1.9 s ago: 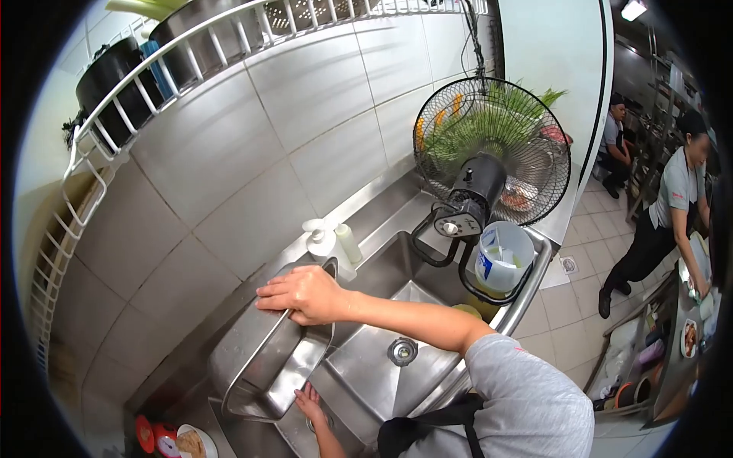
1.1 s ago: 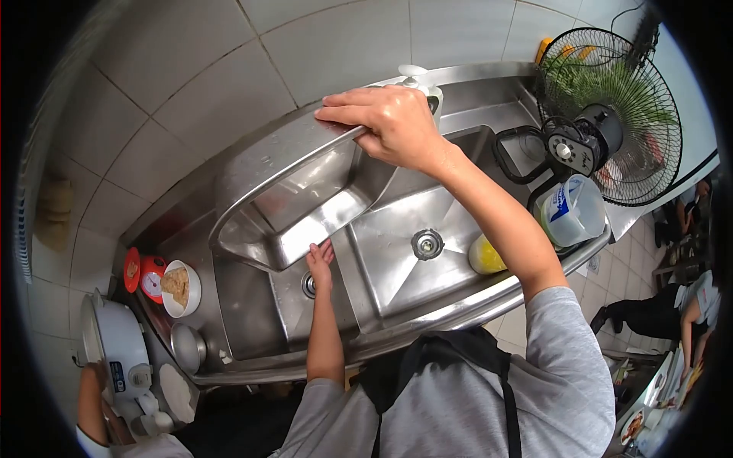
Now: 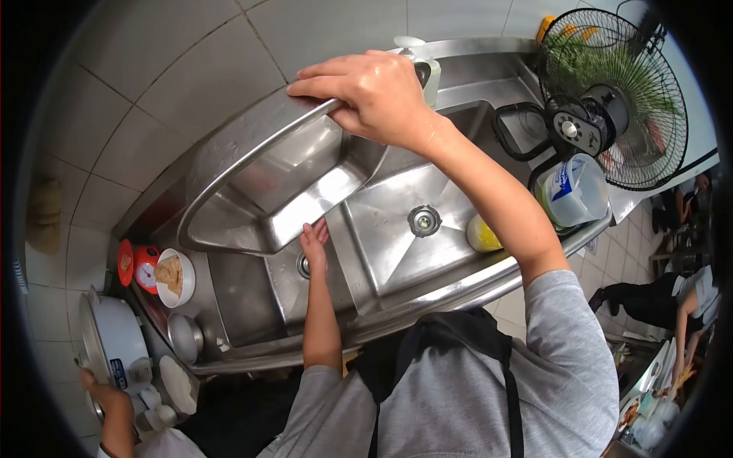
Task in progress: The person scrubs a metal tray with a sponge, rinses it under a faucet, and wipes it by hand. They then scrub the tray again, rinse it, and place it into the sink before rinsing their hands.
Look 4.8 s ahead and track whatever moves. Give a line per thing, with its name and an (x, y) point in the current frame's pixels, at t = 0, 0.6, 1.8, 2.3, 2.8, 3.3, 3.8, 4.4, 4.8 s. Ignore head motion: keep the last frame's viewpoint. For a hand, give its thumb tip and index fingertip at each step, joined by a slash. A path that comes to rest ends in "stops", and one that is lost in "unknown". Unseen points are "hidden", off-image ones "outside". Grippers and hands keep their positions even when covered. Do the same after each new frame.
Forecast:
deep stainless steel tray: (281, 174) (282, 173) (277, 185) (304, 169) (308, 169) (315, 169) (321, 170) (317, 170) (308, 171)
right hand: (334, 94)/(306, 89) (334, 99)/(298, 92) (324, 111)/(302, 100) (323, 109)/(315, 101) (321, 121)/(314, 111) (322, 134)/(315, 125) (313, 140)/(312, 134) (308, 146)/(307, 138) (298, 147)/(302, 137)

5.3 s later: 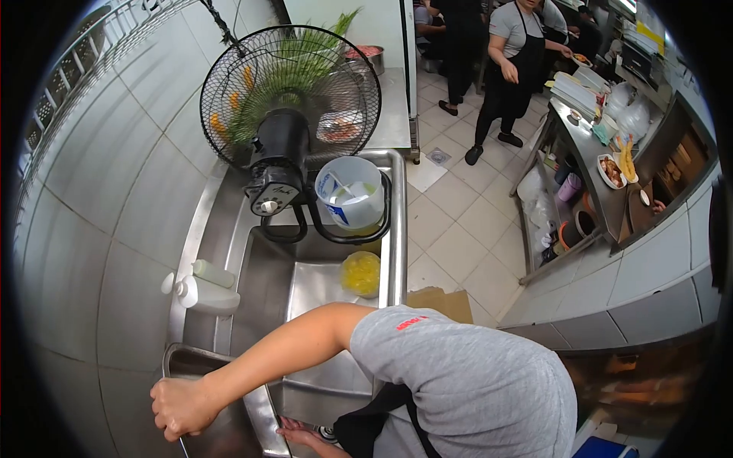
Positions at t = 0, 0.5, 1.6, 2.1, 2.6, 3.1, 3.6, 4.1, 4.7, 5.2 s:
deep stainless steel tray: (223, 414) (231, 431) (230, 451) (228, 440) (225, 443) (227, 446) (225, 445) (226, 448) (230, 444) (228, 415)
right hand: (188, 430)/(180, 430) (190, 392)/(170, 411) (183, 445)/outside (179, 442)/outside (175, 451)/outside outside outside (171, 454)/outside (174, 434)/(166, 453) (192, 442)/(188, 441)

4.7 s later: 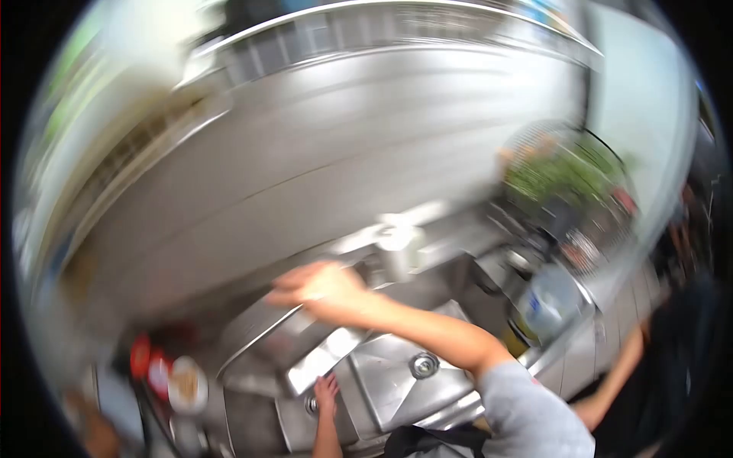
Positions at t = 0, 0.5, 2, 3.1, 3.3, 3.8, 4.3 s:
deep stainless steel tray: (292, 338) (322, 326) (301, 324) stops
right hand: (304, 296)/(275, 294) (308, 315)/(304, 311) (278, 298)/(282, 296) (282, 291)/(284, 291) (278, 293)/(282, 293) (280, 285)/(285, 285) (287, 286)/(292, 286)

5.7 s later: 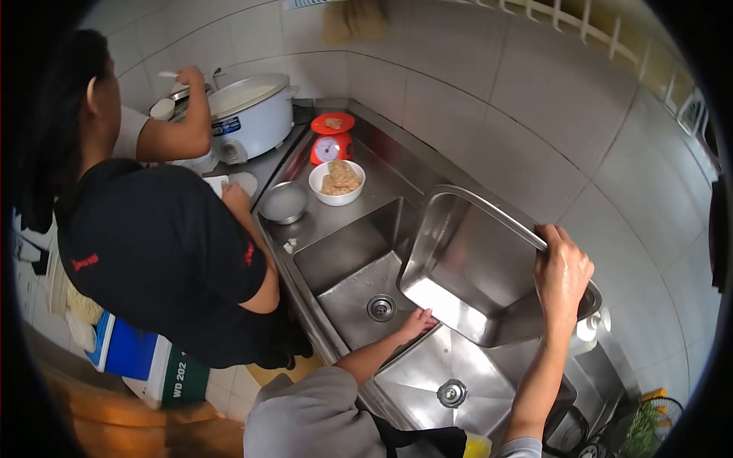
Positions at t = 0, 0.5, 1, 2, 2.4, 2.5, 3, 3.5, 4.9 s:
deep stainless steel tray: (487, 269) (491, 271) (479, 270) (475, 275) (485, 283) (485, 280) (478, 271) (477, 263) (469, 260)
right hand: (553, 248)/(547, 234) (559, 252)/(553, 237) (545, 260)/(548, 252) (499, 236)/(503, 234) (500, 228)/(505, 225) (501, 229)/(507, 225) (510, 227)/(511, 230) (527, 237)/(524, 240) (525, 221)/(518, 212)

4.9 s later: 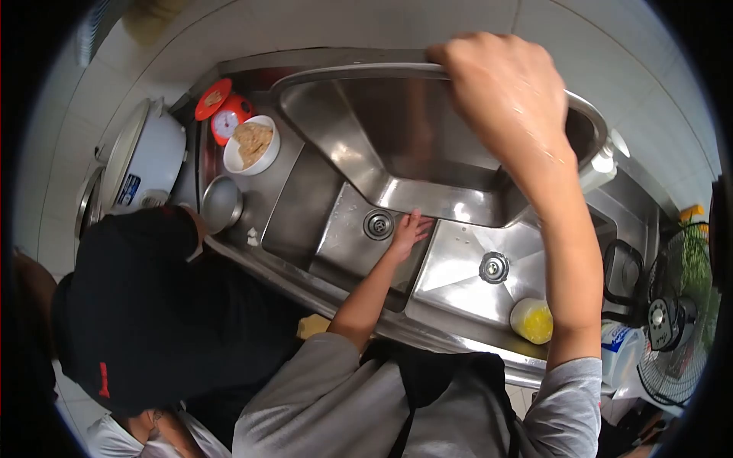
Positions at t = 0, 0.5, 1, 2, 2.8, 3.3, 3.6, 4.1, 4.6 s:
deep stainless steel tray: (426, 143) (429, 152) (421, 145) (423, 153) (415, 158) (395, 175) (448, 182) (484, 259) outside
left hand: (416, 206)/(423, 212) (413, 207)/(420, 212) (413, 208)/(421, 212) (415, 208)/(422, 213) (402, 188)/(409, 191) (358, 175)/(363, 168) (365, 175)/(369, 170) (416, 248)/(416, 241) (406, 324)/(412, 311)
right hand: (469, 66)/(450, 57) (486, 99)/(441, 71) (470, 82)/(424, 60) (460, 92)/(427, 76) (484, 223)/(462, 163) (526, 278)/(531, 228) (595, 364)/(640, 363) (571, 449)/outside unknown

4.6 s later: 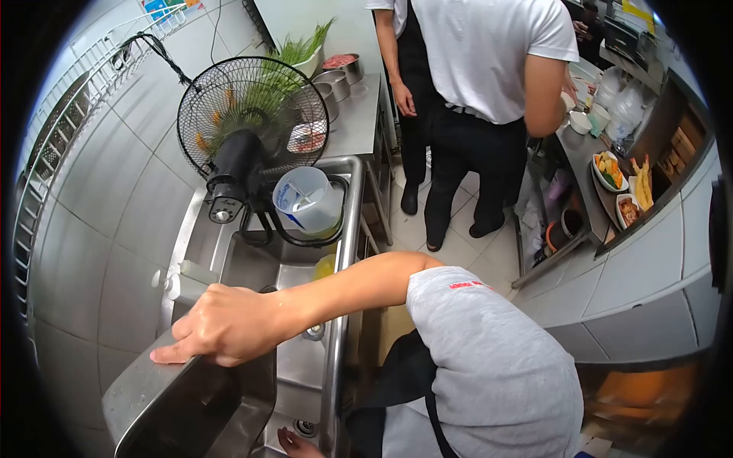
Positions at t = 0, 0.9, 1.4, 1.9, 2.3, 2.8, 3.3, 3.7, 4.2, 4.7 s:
deep stainless steel tray: (195, 401) outside outside outside outside outside outside outside (189, 369) (254, 363)
left hand: (291, 433)/(283, 428) outside outside outside outside outside stops
right hand: (211, 344)/(160, 355) (138, 413)/(123, 405) (155, 437)/(141, 455) (155, 432)/(144, 444) (155, 438)/(152, 440) (148, 441)/(146, 441) (153, 456)/outside (146, 423)/(140, 437) (144, 322)/(131, 321) (224, 332)/(219, 344)

